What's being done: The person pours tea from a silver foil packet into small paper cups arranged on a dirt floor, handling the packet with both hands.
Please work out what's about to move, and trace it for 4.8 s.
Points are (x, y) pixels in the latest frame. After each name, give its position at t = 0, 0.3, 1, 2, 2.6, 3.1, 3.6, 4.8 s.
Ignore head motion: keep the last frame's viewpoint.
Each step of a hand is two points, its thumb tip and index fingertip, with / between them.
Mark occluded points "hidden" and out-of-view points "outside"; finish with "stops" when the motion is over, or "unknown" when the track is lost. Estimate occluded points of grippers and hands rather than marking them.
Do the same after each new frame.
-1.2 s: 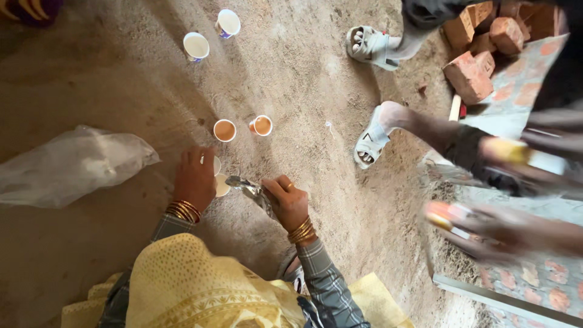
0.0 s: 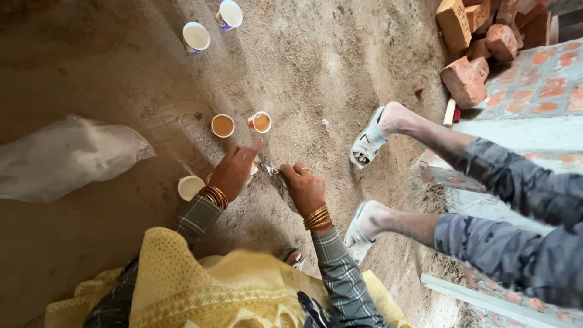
silver foil packet: (276, 179) (280, 184) (288, 212) (284, 209) (282, 199) (294, 211) (285, 216) (300, 176)
small paper cup: (251, 169) (251, 172) (250, 184) (248, 171) (250, 166) (255, 174) (244, 162) (244, 162)
left hand: (246, 164)/(258, 136) (247, 165)/(256, 135) (246, 169)/(256, 140) (236, 174)/(252, 149) (238, 179)/(246, 142) (249, 186)/(256, 149) (271, 209)/(257, 170) (218, 145)/(224, 108)
right hand: (280, 174)/(283, 168) (279, 175)/(283, 171) (273, 181)/(276, 177) (269, 168)/(276, 169) (276, 170)/(283, 169) (280, 172)/(284, 173) (277, 166)/(280, 169) (303, 165)/(314, 150)

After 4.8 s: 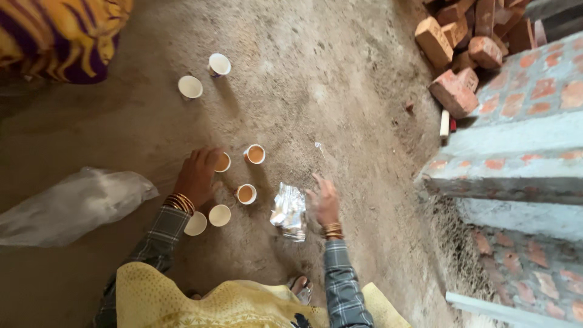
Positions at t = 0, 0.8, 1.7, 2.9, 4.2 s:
small paper cup: (246, 194) (246, 194) (243, 186) (238, 183) (246, 180)
small paper cup: (220, 162) (235, 173) hidden hidden (220, 170)
left hand: (221, 182)/(223, 149) (231, 184)/(235, 159) (236, 181)/(252, 157) (230, 182)/(242, 155) (216, 180)/(202, 144)
right hand: (305, 191)/(314, 175) (245, 214)/(260, 180) (234, 199)/(248, 175) (231, 194)/(241, 170) (238, 191)/(252, 170)

